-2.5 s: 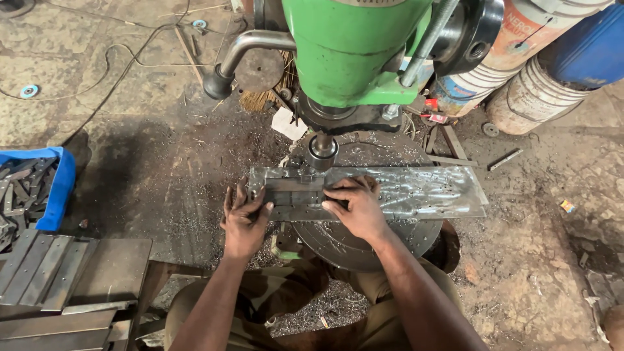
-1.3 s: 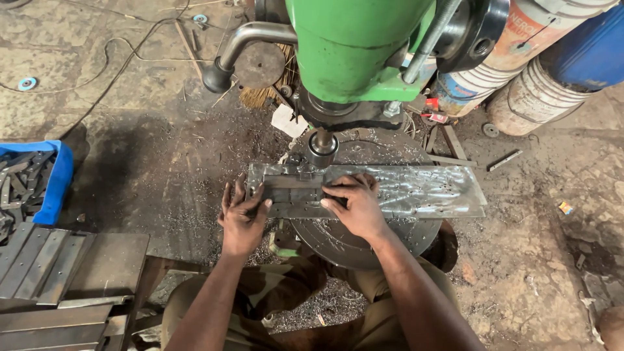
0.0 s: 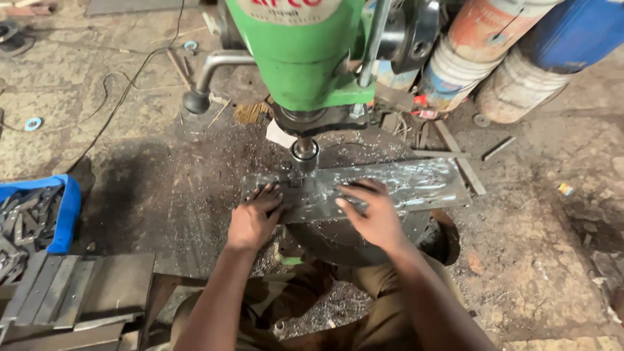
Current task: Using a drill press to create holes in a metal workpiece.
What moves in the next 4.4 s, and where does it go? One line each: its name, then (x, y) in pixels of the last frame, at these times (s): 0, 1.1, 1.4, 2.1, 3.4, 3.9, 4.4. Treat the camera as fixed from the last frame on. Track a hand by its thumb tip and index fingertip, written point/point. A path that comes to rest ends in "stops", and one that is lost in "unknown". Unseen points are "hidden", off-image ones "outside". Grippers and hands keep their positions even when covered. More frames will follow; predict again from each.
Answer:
steel drill press feed lever: hidden outside (446, 18) (427, 116) (412, 92) stops
right hand: (339, 202)/(341, 187) outside unknown

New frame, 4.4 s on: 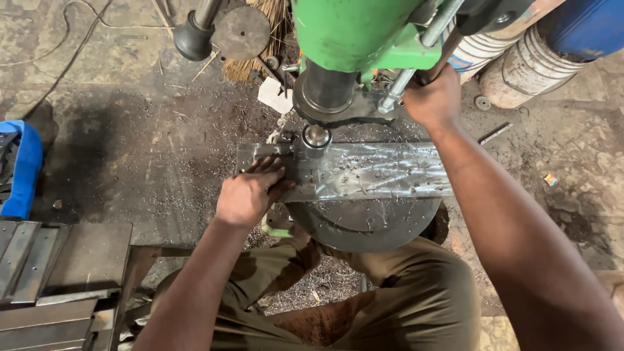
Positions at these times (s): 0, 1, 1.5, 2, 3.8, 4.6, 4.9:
small dark flat steel bar: (293, 171) (293, 172) (291, 173) (287, 175) (290, 169) (275, 173) (273, 176)
steel drill press feed lever: (443, 56) (456, 43) (457, 36) hidden outside outside outside
left hand: (288, 185)/(281, 170) (283, 187)/(282, 169) (284, 185)/(282, 169) (281, 187)/(281, 171) (287, 186)/(280, 171) (240, 184)/(233, 164) (238, 191)/(240, 174)
right hand: (406, 74)/(410, 70) (416, 66)/(417, 52) (421, 49)/(422, 42) (413, 31)/(413, 25) outside (311, 182)/(313, 174) (308, 183)/(308, 173)

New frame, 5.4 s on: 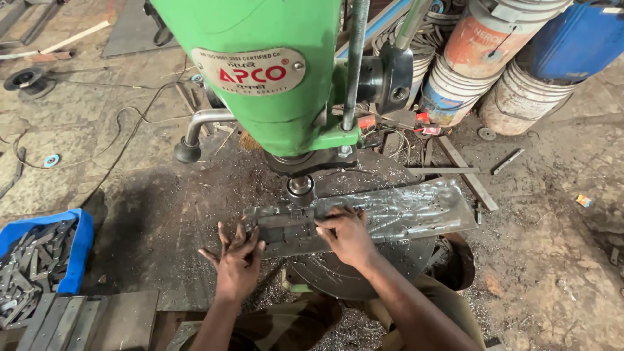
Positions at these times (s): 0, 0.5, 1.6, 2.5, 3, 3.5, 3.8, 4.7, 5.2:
small dark flat steel bar: (288, 230) (310, 225) (312, 223) (312, 222) (314, 222) stops
steel drill press feed lever: (412, 23) (412, 23) (412, 23) (412, 23) (412, 23) (412, 23) (412, 23) (412, 23) outside
left hand: (262, 246)/(260, 234) (283, 242)/(283, 230) (289, 241)/(287, 229) (291, 239)/(288, 227) (291, 239)/(287, 227) (291, 239)/(287, 225) (287, 240)/(293, 228) (295, 238)/(293, 229) (300, 240)/(293, 226)
right hand: (318, 232)/(315, 224) (342, 229)/(335, 220) (346, 228)/(343, 220) (345, 228)/(343, 219) (346, 227)/(346, 217) (341, 234)/(345, 218) (339, 236)/(345, 218) (480, 148)/(481, 152) outside

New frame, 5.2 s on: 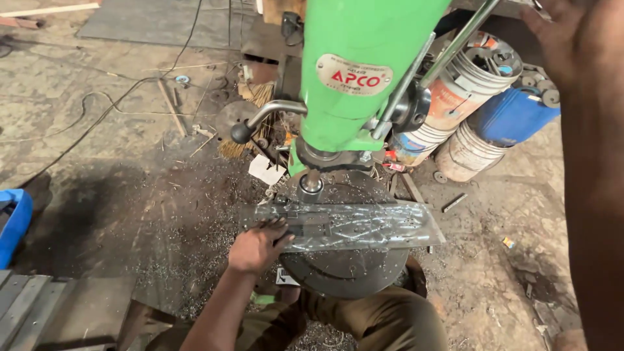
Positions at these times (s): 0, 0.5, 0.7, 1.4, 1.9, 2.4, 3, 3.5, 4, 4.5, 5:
steel drill press feed lever: (458, 44) (418, 122) (395, 168) (394, 147) (392, 142) (394, 137) hidden hidden hidden hidden hidden

